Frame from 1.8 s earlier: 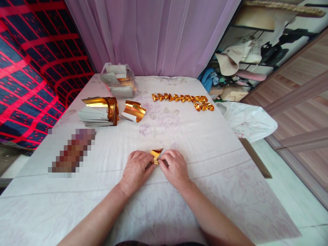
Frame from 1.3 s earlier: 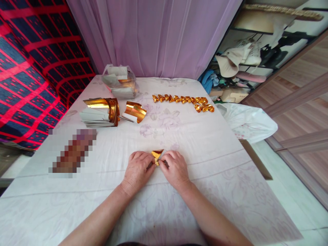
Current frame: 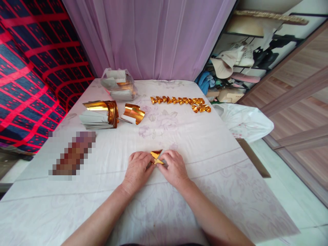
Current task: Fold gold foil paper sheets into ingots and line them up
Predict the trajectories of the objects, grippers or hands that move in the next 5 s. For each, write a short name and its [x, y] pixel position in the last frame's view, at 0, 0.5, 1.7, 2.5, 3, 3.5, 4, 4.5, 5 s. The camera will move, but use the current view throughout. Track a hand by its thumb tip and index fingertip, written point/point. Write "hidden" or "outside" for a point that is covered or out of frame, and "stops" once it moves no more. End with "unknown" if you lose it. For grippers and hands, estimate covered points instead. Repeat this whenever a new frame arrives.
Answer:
right hand: [159, 162]/[160, 161] [167, 161]/[163, 163] [177, 161]/[167, 156] [170, 162]/[163, 159] [169, 165]/[161, 162] [163, 166]/[159, 164] [160, 164]/[158, 165] [160, 161]/[158, 162] [160, 161]/[159, 163]

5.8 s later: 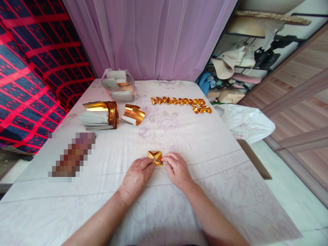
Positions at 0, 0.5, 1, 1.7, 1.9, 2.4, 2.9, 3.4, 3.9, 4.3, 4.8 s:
left hand: [152, 168]/[156, 164] [152, 168]/[156, 165] [151, 169]/[157, 164] [151, 171]/[155, 167] [150, 170]/[154, 168] [149, 172]/[152, 168] [144, 163]/[149, 161] [147, 163]/[152, 159] [150, 163]/[151, 162] [150, 161]/[151, 158] [151, 163]/[153, 161]
right hand: [167, 162]/[160, 161] [162, 162]/[160, 163] [160, 162]/[160, 162] [159, 163]/[160, 162] [160, 163]/[159, 162] [161, 162]/[159, 161] [161, 163]/[160, 162] [162, 165]/[160, 164] [164, 166]/[160, 165] [165, 167]/[159, 165] [163, 164]/[161, 166]

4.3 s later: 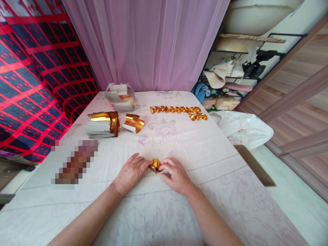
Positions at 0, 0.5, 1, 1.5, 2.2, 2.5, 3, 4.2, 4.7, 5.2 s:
right hand: [164, 173]/[158, 171] [162, 170]/[160, 172] [163, 165]/[161, 166] [163, 164]/[161, 167] [160, 165]/[160, 167] [157, 165]/[160, 165] [164, 166]/[158, 163] [165, 170]/[159, 164] [166, 173]/[159, 168] [163, 169]/[161, 169]

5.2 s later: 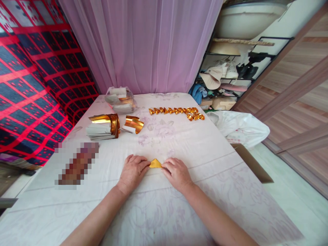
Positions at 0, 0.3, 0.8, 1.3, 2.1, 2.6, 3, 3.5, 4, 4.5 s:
folded gold foil ingot: [155, 164] [155, 164] [155, 155] [152, 140] [153, 141] [156, 141] [155, 141] stops
left hand: [148, 166]/[151, 164] [150, 165]/[151, 165] [149, 154]/[149, 157] [148, 141]/[148, 139] [149, 144]/[149, 142] [149, 143]/[151, 140] [149, 144]/[151, 141] [148, 144]/[148, 143] stops
right hand: [163, 168]/[161, 168] [163, 167]/[161, 167] [162, 156]/[159, 157] [158, 142]/[156, 143] [160, 143]/[158, 143] [163, 143]/[160, 142] [163, 143]/[160, 142] [162, 143]/[159, 142] stops

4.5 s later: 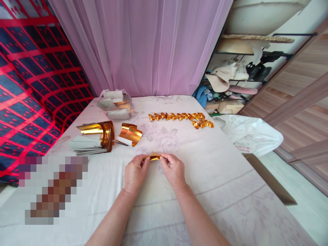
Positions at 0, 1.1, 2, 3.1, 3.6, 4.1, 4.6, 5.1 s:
folded gold foil ingot: [155, 157] [155, 159] [154, 159] [154, 160] [155, 159] [155, 159] [156, 159] [160, 152]
left hand: [147, 158]/[148, 158] [148, 159]/[150, 160] [148, 160]/[150, 162] [147, 158]/[149, 160] [149, 159]/[150, 163] [149, 160]/[152, 162] [149, 158]/[150, 161] [134, 150]/[140, 156]
right hand: [163, 157]/[159, 156] [164, 158]/[160, 161] [163, 157]/[160, 162] [162, 159]/[160, 163] [163, 158]/[160, 162] [163, 158]/[160, 162] [163, 159]/[162, 163] [168, 154]/[168, 159]

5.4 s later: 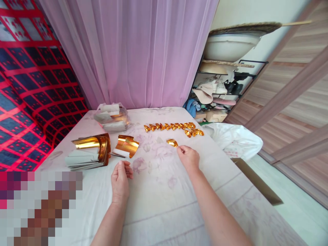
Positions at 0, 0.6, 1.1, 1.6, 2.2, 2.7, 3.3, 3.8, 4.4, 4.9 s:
folded gold foil ingot: [172, 143] [185, 133] stops
curled gold foil sheet: [126, 146] [126, 146] [126, 146] [126, 146] [126, 146] [126, 146] [130, 147] [157, 155] [157, 155] [153, 152]
left hand: [123, 160]/[129, 165] [127, 161]/[133, 166] [128, 161]/[133, 166] [129, 161]/[134, 166] [124, 161]/[132, 166] [122, 160]/[131, 167] [122, 160]/[132, 166] [134, 162]/[134, 162] [139, 167]/[143, 155] [136, 168]/[138, 156]
right hand: [179, 148]/[178, 151] [186, 138]/[186, 140] [186, 138]/[186, 140] [184, 138]/[185, 141] [176, 141]/[177, 146] [143, 145]/[144, 143] [146, 146]/[144, 147] [174, 157]/[171, 154] [169, 158]/[165, 156] [155, 161]/[153, 162]

